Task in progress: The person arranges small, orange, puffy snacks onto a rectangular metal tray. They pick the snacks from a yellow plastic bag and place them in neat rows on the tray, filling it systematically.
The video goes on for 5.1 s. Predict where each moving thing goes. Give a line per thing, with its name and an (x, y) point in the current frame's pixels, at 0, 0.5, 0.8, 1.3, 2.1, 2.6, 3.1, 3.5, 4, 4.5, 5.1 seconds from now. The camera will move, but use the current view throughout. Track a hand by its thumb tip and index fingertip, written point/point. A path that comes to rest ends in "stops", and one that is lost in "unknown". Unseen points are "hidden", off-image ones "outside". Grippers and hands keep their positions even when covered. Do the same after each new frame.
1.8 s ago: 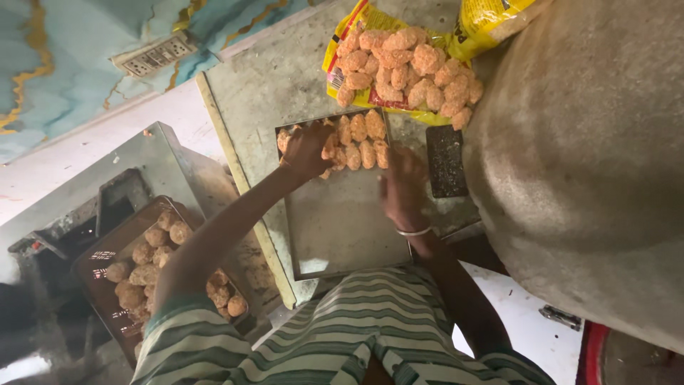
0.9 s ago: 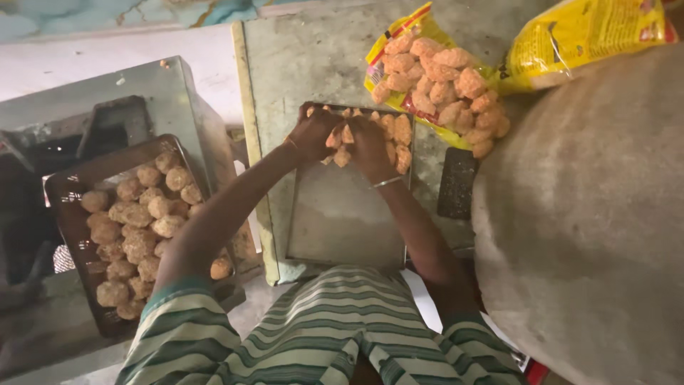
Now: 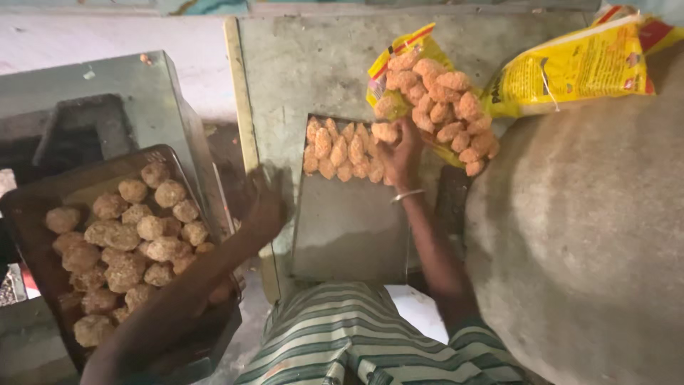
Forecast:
orange crumbed snack: (384, 132) (374, 150) (374, 158) stops
orange crumbed snack: (385, 106) (385, 106) (385, 106) (387, 107) (387, 154) stops
orange crumbed snack: hidden hidden hidden hidden hidden (389, 79) (406, 152) (405, 157) (403, 159) stops
orange crumbed snack: hidden hidden hidden hidden hidden hidden hidden hidden hidden (421, 69) (318, 206)
left hand: (281, 211)/(281, 182) (270, 152)/(247, 144) (270, 149)/(246, 141) stops
right hand: (378, 140)/(391, 130) (374, 153)/(381, 151) (381, 151)/(386, 153) (385, 117)/(384, 100) (379, 168)/(385, 139) (401, 87)/(388, 67) (401, 154)/(413, 135) (400, 159)/(414, 138) (408, 139)/(416, 125) (422, 70)/(415, 53) (319, 209)/(309, 193)

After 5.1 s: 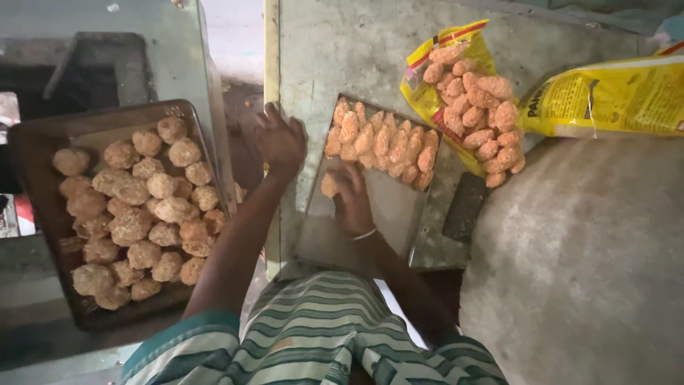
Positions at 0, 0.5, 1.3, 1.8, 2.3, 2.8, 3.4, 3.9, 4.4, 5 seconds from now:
orange crumbed snack: (330, 185) (326, 175) stops
orange crumbed snack: hidden hidden (420, 76) (341, 185) (346, 187) (337, 179) stops
orange crumbed snack: hidden hidden hidden (438, 65) (438, 65) (438, 65) (392, 134) (357, 186) (350, 189) (351, 185)
right hand: (335, 189)/(328, 171) (330, 188)/(332, 167) (416, 74)/(415, 64) (341, 195)/(345, 169) (343, 196)/(355, 179) (328, 189)/(345, 176) (419, 64)/(419, 58) (362, 189)/(355, 172) (349, 191)/(360, 182) (494, 129)/(522, 115)

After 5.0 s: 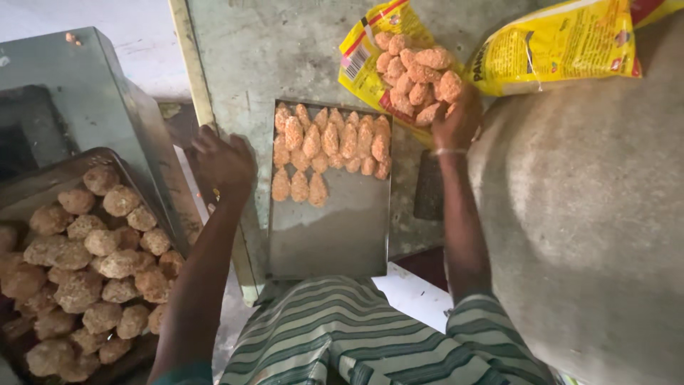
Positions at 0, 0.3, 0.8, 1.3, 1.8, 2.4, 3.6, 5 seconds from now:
orange crumbed snack: hidden hidden (344, 201) (332, 190) stops
orange crumbed snack: hidden hidden hidden hidden hidden (425, 85) (348, 190) (348, 190)
right hand: (446, 101)/(468, 81) (445, 97)/(458, 77) (342, 195)/(344, 184) (334, 199)/(344, 188) (357, 175)/(373, 155) (416, 92)/(422, 72) (373, 168)/(377, 154) (370, 197)/(373, 182)

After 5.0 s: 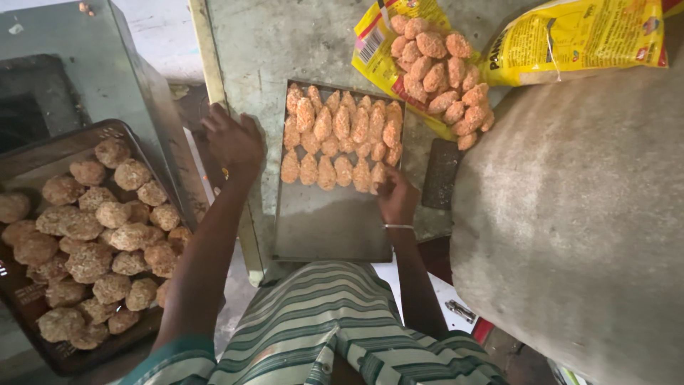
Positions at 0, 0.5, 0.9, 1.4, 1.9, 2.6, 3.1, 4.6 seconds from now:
orange crumbed snack: hidden hidden (472, 89) (392, 164) (389, 178) (393, 178) (378, 176) (378, 176)
left hand: (245, 115)/(213, 105) (245, 115)/(216, 106) (244, 114)/(210, 103) (242, 114)/(212, 105) (241, 115)/(205, 103) (379, 191)/(387, 165) (382, 195)/(386, 166) (292, 155)/(273, 134)
right hand: (381, 181)/(386, 166) (461, 106)/(489, 87) (466, 96)/(476, 77) (390, 178)/(395, 155) (382, 188)/(392, 166) (388, 190)/(396, 166) (394, 179)/(397, 169) (320, 187)/(314, 175)

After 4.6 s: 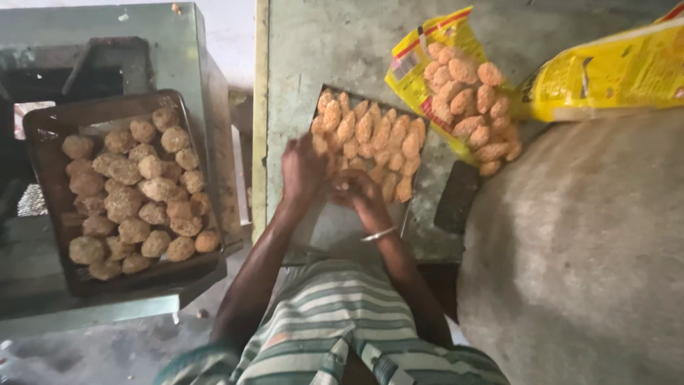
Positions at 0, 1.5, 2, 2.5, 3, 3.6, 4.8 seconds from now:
orange crumbed snack: hidden (434, 120) (340, 154) stops
orange crumbed snack: hidden hidden hidden hidden (439, 92) (370, 153) (352, 156)
left hand: (326, 156)/(312, 135) (297, 184)/(289, 160) (297, 190)/(289, 163) (305, 196)/(301, 173) (299, 198)/(297, 175) (331, 173)/(336, 151) (325, 187)/(329, 158)
right hand: (346, 189)/(342, 178) (432, 127)/(444, 110) (331, 163)/(346, 152) (319, 158)/(340, 156) (430, 95)/(449, 72) (363, 165)/(371, 149) (439, 77)/(448, 52)

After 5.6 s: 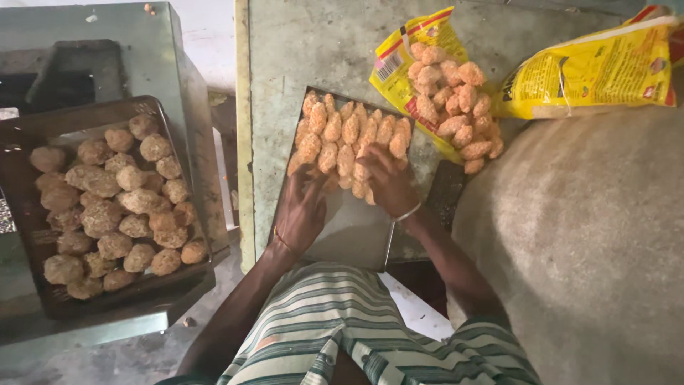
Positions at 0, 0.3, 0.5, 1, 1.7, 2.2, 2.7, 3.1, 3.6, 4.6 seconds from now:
orange crumbed snack: hidden hidden hidden (420, 83) (382, 171) (376, 169) stops
orange crumbed snack: hidden hidden hidden hidden (426, 108) (426, 108) (415, 97) (425, 106) (394, 170) (400, 165)
left hand: (321, 202)/(325, 174) (323, 203)/(328, 179) (324, 202)/(330, 178) (316, 194)/(324, 169) (320, 203)/(324, 178) (315, 204)/(319, 181) (302, 186)/(306, 162) (298, 186)/(299, 161) (315, 201)/(319, 175) (431, 90)/(438, 58)
right hand: (373, 177)/(361, 161) (358, 180)/(369, 157) (354, 178)/(363, 157) (410, 88)/(432, 68) (376, 178)/(388, 156) (372, 179)/(383, 159) (407, 104)/(416, 88) (425, 114)/(423, 96) (397, 187)/(397, 167) (396, 194)/(401, 183)

